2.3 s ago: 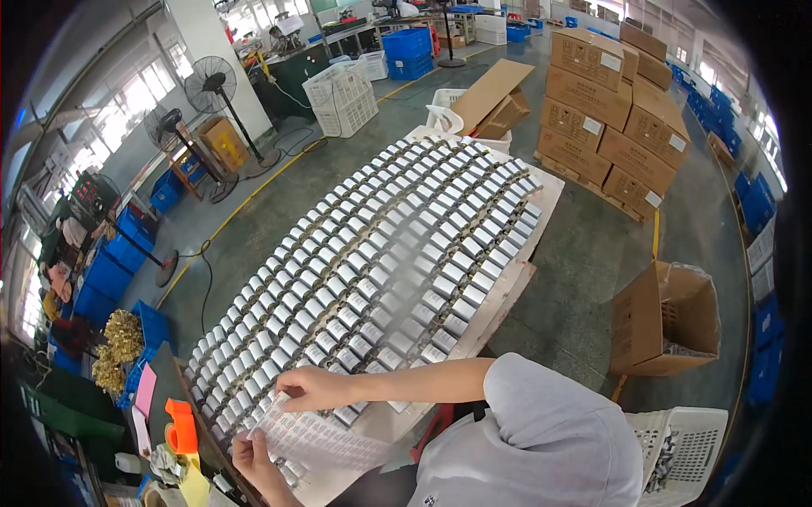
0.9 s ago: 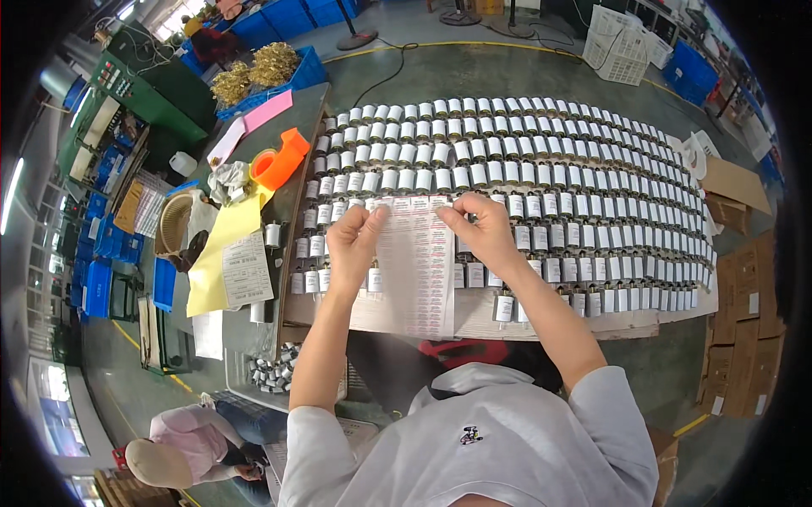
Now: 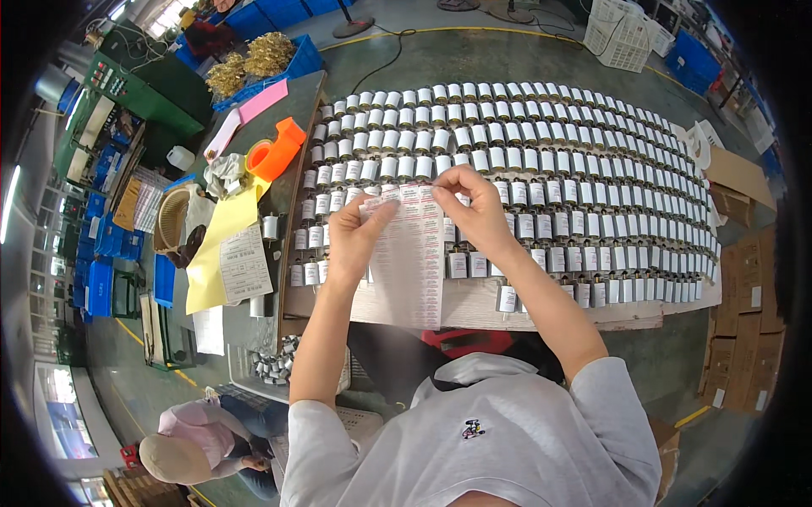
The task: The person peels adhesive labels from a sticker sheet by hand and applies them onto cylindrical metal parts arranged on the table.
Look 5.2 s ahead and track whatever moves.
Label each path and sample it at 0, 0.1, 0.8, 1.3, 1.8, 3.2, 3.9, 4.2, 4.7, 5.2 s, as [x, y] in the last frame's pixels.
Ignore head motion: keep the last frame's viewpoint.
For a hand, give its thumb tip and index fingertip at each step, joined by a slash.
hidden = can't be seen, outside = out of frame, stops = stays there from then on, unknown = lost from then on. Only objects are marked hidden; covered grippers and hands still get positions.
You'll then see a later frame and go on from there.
white sticker sheet with red printed labels: [406, 256] [404, 257] [400, 263] [365, 260] [377, 262] [391, 264] [400, 262] [406, 264] [418, 251] [440, 265]
small printed adhesive label: [428, 190] [432, 186] [400, 166] [385, 184] [381, 181] hidden hidden hidden hidden hidden
left hand: [392, 206]/[395, 202] [390, 204]/[393, 201] [377, 207]/[385, 219] [337, 214]/[343, 206] [361, 202]/[361, 201] [384, 195]/[385, 193] [395, 196]/[396, 196] [406, 200]/[408, 196] [401, 198]/[408, 184] [411, 215]/[412, 208]
right hand: [438, 190]/[438, 186] [439, 187]/[439, 179] [409, 183]/[416, 148] [381, 164]/[379, 173] [379, 166]/[381, 170] [413, 138]/[423, 135] [420, 140]/[431, 135] [427, 134]/[436, 131] [421, 174]/[421, 181] [426, 180]/[431, 179]

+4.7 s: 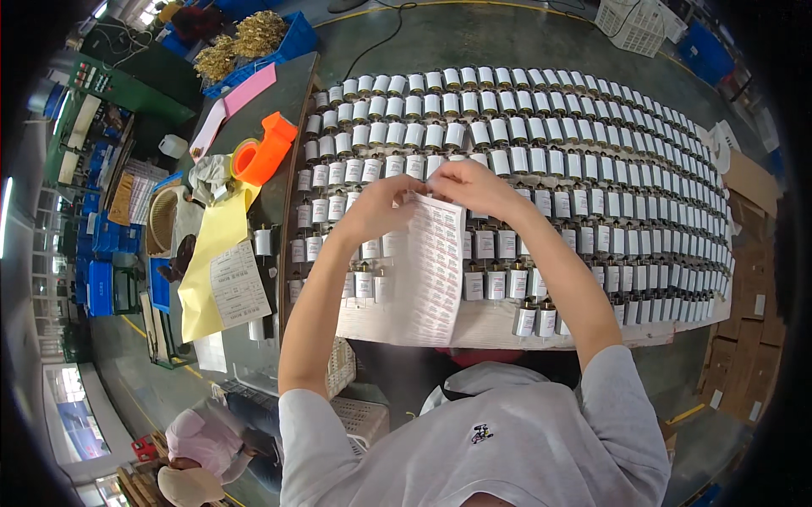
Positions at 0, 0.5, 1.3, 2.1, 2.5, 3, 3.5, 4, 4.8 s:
white sticker sheet with red printed labels: [429, 269] [453, 282] [431, 274] [438, 273] [462, 281] [469, 296] [474, 295] [472, 292] [463, 295]
small printed adhesive label: hidden hidden hidden hidden hidden hidden hidden [493, 222] [492, 179]
left hand: [409, 208]/[416, 190] [421, 226]/[421, 217] [426, 205]/[427, 201] [441, 200]/[436, 191] [437, 225]/[435, 223] [432, 234]/[427, 243] [443, 234]/[444, 242] [447, 241]/[451, 236] [458, 237]/[458, 240]
right hand: [432, 182]/[432, 188] [439, 190]/[444, 188] [446, 163]/[446, 175] [476, 150]/[480, 158] [496, 235]/[495, 228] [498, 237]/[504, 239] [502, 235]/[512, 248] [498, 239]/[507, 246] [484, 223]/[493, 188]

